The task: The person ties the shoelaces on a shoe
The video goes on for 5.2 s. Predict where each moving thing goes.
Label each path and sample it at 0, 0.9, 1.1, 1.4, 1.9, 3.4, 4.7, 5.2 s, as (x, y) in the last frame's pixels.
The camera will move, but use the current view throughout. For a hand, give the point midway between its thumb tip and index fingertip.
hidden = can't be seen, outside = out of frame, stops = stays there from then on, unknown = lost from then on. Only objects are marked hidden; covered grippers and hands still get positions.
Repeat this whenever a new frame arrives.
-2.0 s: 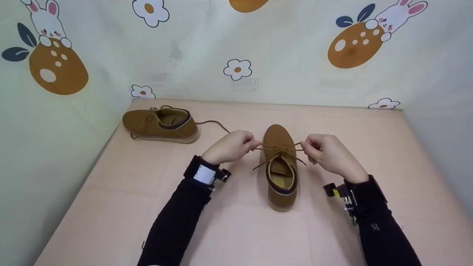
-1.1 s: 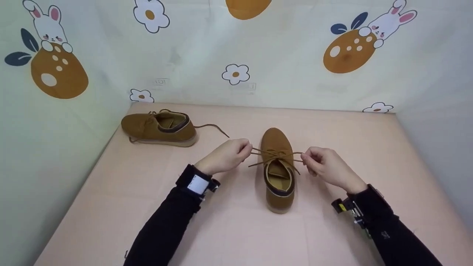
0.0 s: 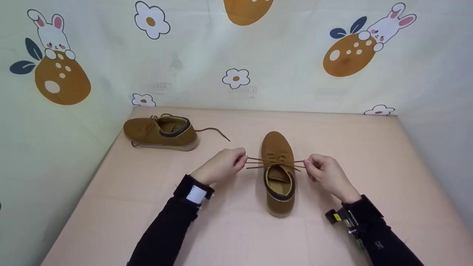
brown lace-up shoe: (279, 174) (279, 172) (279, 172) (279, 173) (279, 173) (281, 175) (331, 146) (331, 146)
left hand: (240, 163) (239, 162) (239, 164) (239, 165) (239, 167) (269, 183) (319, 149) (294, 142)
right hand: (304, 170) (305, 164) (305, 168) (305, 170) (303, 173) (286, 182) (337, 143) (340, 144)

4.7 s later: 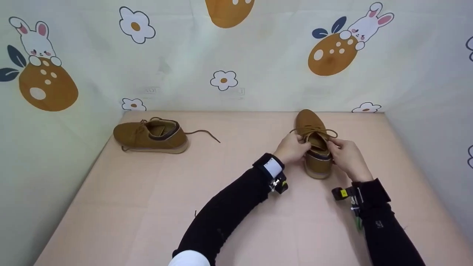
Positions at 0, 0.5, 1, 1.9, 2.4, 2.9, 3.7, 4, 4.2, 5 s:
brown lace-up shoe: (316, 143) (315, 144) (304, 140) stops
brown lace-up shoe: (151, 137) (151, 137) (151, 137) (156, 139) (200, 133) (257, 160) (264, 174) stops
left hand: (307, 147) (282, 142) (169, 122) (144, 136) (187, 131) (243, 156) (253, 164) (258, 164) (256, 167) (238, 120)
right hand: (324, 141) (327, 142) (322, 139) (311, 142) (297, 149) (284, 157) (291, 162) (293, 159) (293, 160) (311, 154)

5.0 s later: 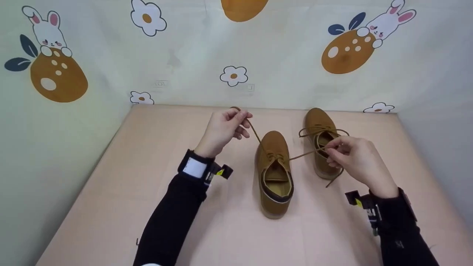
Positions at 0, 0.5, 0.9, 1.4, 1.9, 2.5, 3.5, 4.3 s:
left hand: (249, 117) (310, 132) (268, 130) (252, 138) (256, 158) (266, 159) (252, 157) (273, 153)
right hand: (323, 154) (328, 155) (326, 154) (304, 132) (274, 134) (291, 155) (340, 136) (293, 147)

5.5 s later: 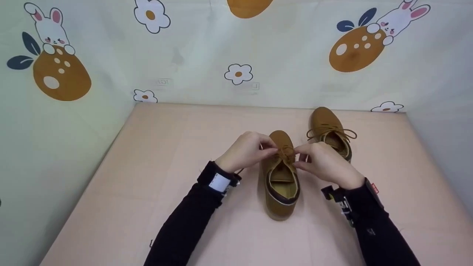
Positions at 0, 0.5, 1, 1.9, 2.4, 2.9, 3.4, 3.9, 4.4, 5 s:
left hand: (275, 153) (273, 153) (269, 153) (256, 155) (236, 167) (249, 152) (258, 160) (274, 118) (269, 144) (273, 159)

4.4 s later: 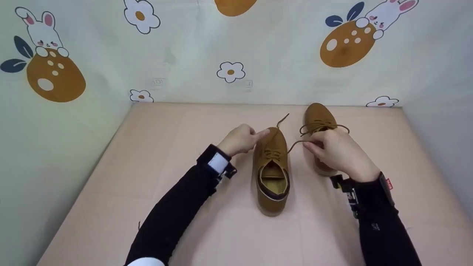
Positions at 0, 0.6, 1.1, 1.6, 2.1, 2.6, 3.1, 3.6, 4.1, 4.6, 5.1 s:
left hand: (260, 141) (264, 156) (263, 157) (262, 158) (263, 158) (263, 158) (263, 159) (259, 155) (260, 148) (259, 150) (259, 167)
right hand: (301, 147) (318, 152) (296, 127) (253, 126) (279, 145) (262, 132) (236, 107) (265, 141) (261, 160) (266, 156) (272, 151)

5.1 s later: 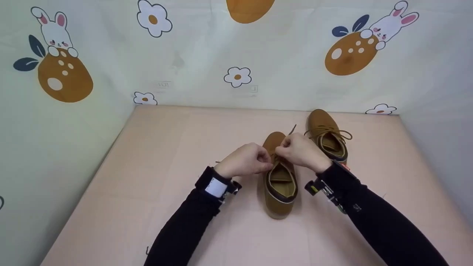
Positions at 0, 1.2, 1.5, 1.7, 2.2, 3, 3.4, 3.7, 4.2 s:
left hand: (267, 170) (266, 147) (262, 138) (265, 146) (271, 159) (270, 156) (275, 155) (276, 164) (276, 165)

